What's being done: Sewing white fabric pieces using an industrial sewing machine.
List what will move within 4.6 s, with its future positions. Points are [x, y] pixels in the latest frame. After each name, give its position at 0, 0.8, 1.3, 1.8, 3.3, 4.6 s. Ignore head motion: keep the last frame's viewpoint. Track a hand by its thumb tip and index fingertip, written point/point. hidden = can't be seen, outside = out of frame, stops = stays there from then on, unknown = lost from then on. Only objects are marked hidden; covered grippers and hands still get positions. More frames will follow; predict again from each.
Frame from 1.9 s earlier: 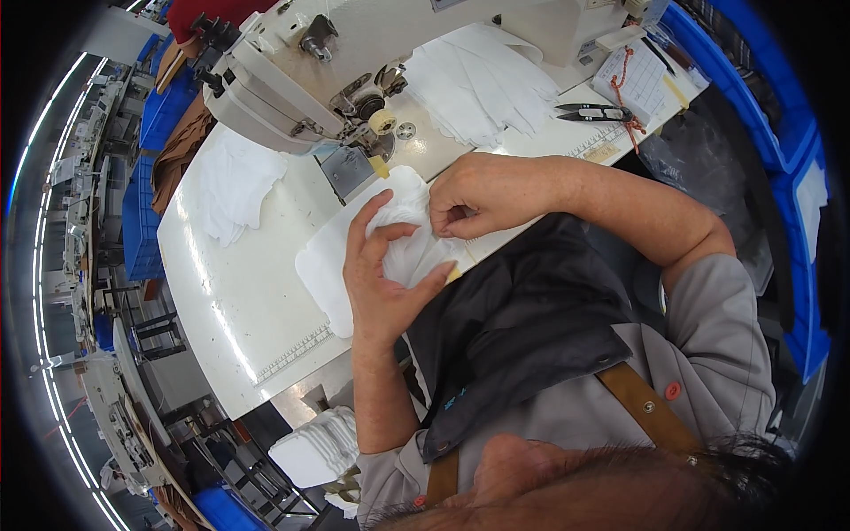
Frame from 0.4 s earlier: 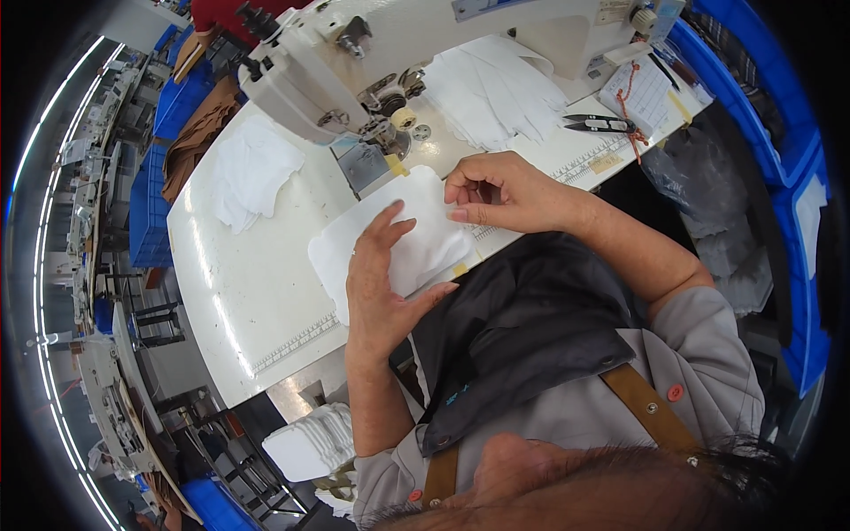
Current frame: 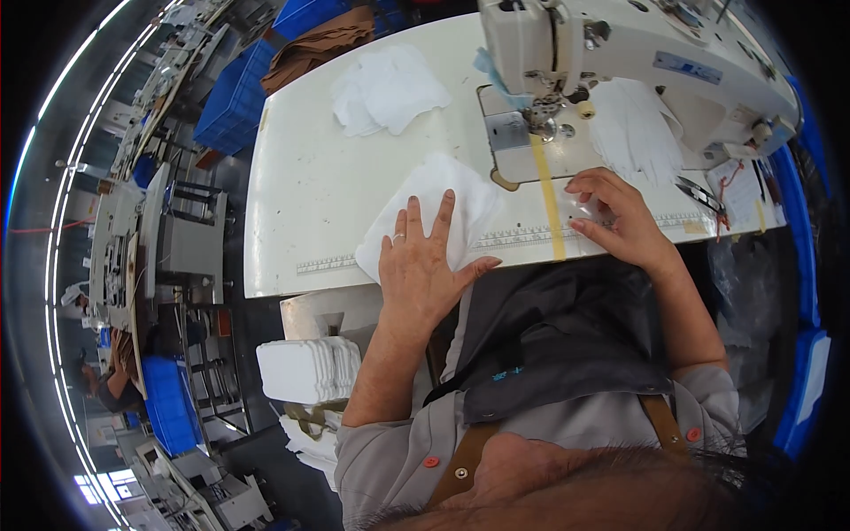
stack of white fabric panels: [428, 223] [330, 221] [323, 221] stops
thin white fabric panel: hidden hidden hidden hidden [479, 217] [503, 219]
left hand: [490, 251]/[452, 197] [349, 211]/[327, 195] [339, 228]/[336, 227] [335, 232]/[333, 225] [498, 246]/[492, 210] [543, 218]/[522, 145]
right hand: [576, 227]/[572, 194] [587, 208]/[584, 187] [435, 265]/[405, 231] [356, 259]/[334, 189] [538, 231]/[526, 191] [613, 119]/[624, 113]

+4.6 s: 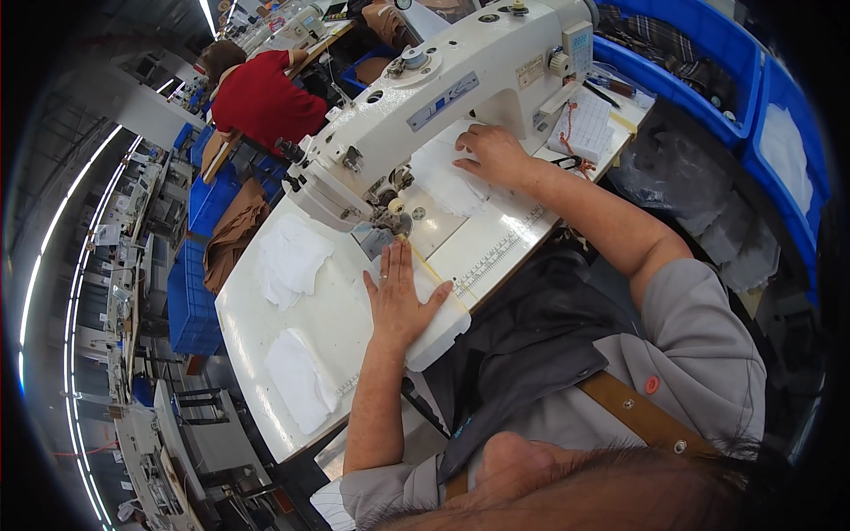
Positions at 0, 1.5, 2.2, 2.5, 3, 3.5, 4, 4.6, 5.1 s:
small bunch of white fabric strips: hidden [467, 146] [474, 265] [465, 276] [460, 283] [463, 276] [471, 277] [479, 277] [480, 281]
left hand: [450, 285]/[402, 244] [445, 293]/[417, 269] [445, 251]/[446, 247] [445, 263]/[440, 243] [437, 264]/[403, 226] [435, 269]/[427, 265] [443, 263]/[423, 252] [441, 266]/[427, 268] [395, 261]/[386, 257]
right hand: [454, 169]/[461, 156] [443, 174]/[443, 168] [478, 249]/[474, 245] [454, 248]/[453, 249] [442, 268]/[435, 284] [451, 270]/[445, 281] [447, 267]/[439, 283] [438, 247]/[429, 275] [460, 286]/[422, 265]

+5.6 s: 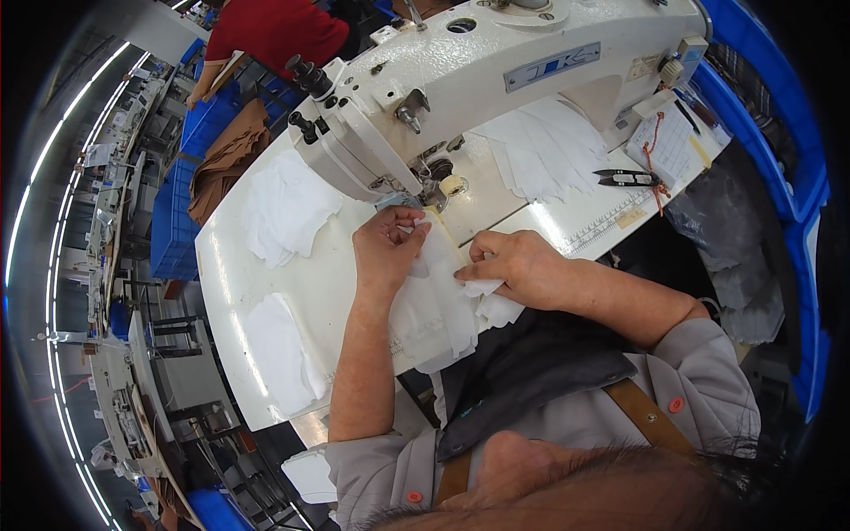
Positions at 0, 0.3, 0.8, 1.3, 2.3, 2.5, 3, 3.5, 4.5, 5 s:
thin white fabric panel: [421, 295] [421, 294] [423, 293] [425, 293] [428, 291] [423, 287] [418, 271] [413, 270] [404, 262] [405, 262]
small bunch of white fabric strips: [494, 293] [492, 293] [496, 295] [499, 296] [502, 301] [497, 297] [486, 272] [479, 272] [500, 226] [500, 226]
single white fabric strip: [449, 281] [451, 280] [450, 279] [452, 279] [453, 279] [450, 276] [446, 262] [441, 261] [431, 250] [437, 249]
left hand: [426, 227]/[416, 218] [425, 223]/[416, 216] [419, 220]/[407, 212] [423, 220]/[410, 209] [425, 234]/[420, 216] [430, 245]/[425, 220] [428, 233]/[420, 207] [430, 235]/[423, 209] [427, 290]/[428, 280] [453, 299]/[461, 286]
right hand: [487, 293]/[460, 276] [491, 293]/[458, 268] [494, 299]/[463, 269] [499, 300]/[468, 275] [497, 303]/[466, 278] [492, 297]/[461, 274] [482, 286]/[455, 261] [479, 285]/[452, 255] [494, 298]/[477, 277] [506, 330]/[487, 302]

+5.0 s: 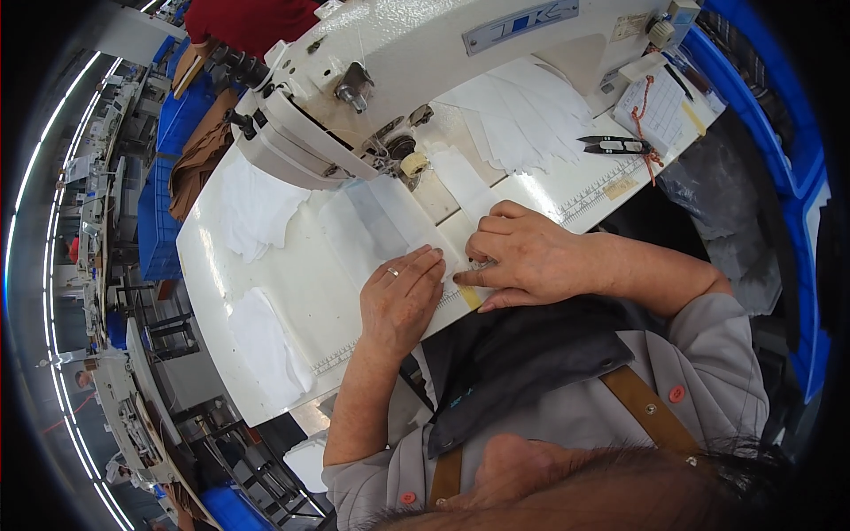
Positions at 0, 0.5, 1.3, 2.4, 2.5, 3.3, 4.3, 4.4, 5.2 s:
thin white fabric panel: [381, 244] [383, 241] [383, 245] [355, 181] [355, 180] [246, 173] [257, 208] stops
single white fabric strip: [413, 228] [416, 228] [421, 234] [393, 184] [394, 183] hidden hidden hidden hidden
thin white fabric panel: hidden hidden hidden hidden hidden hidden hidden [268, 338] [175, 369]
left hand: [434, 281]/[441, 266] [432, 283]/[440, 269] [421, 248]/[419, 211] [392, 200]/[391, 181] [387, 202]/[386, 183] [243, 176]/[217, 178] [279, 338]/[266, 335] [284, 343]/[275, 339] [142, 403]/[136, 381]
right hand: [491, 311]/[469, 283] [491, 312]/[471, 283] [477, 276]/[469, 263] [443, 219]/[424, 196] [442, 217]/[425, 194] [444, 197]/[430, 179] [460, 156]/[462, 140] [465, 157]/[468, 142] [481, 243]/[467, 222]

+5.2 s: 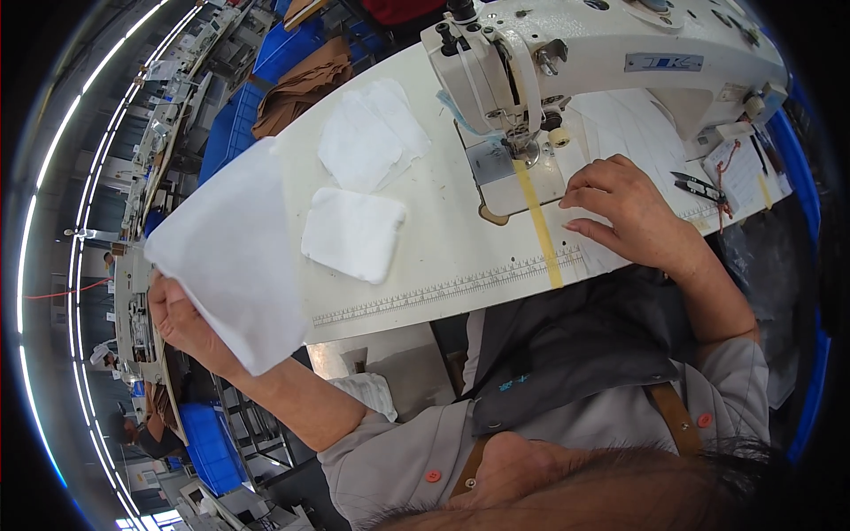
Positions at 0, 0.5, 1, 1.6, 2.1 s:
stack of white fabric panels: [352, 235] [352, 235] [340, 257] [351, 260] [351, 260]
small bunch of white fabric strips: [587, 206] [587, 206] [587, 206] [608, 210] [611, 206]
thin white fabric panel: [239, 252] [518, 245] [513, 246] [508, 246] [505, 244]
left hand: [186, 273]/[189, 250] [490, 234]/[483, 207] [357, 285]/[355, 272] [505, 224]/[503, 201] [517, 207]/[513, 183]
right hand: [576, 231]/[572, 207] [586, 247]/[579, 221] [543, 271]/[535, 243] [563, 181]/[575, 156] [566, 181]/[568, 152]

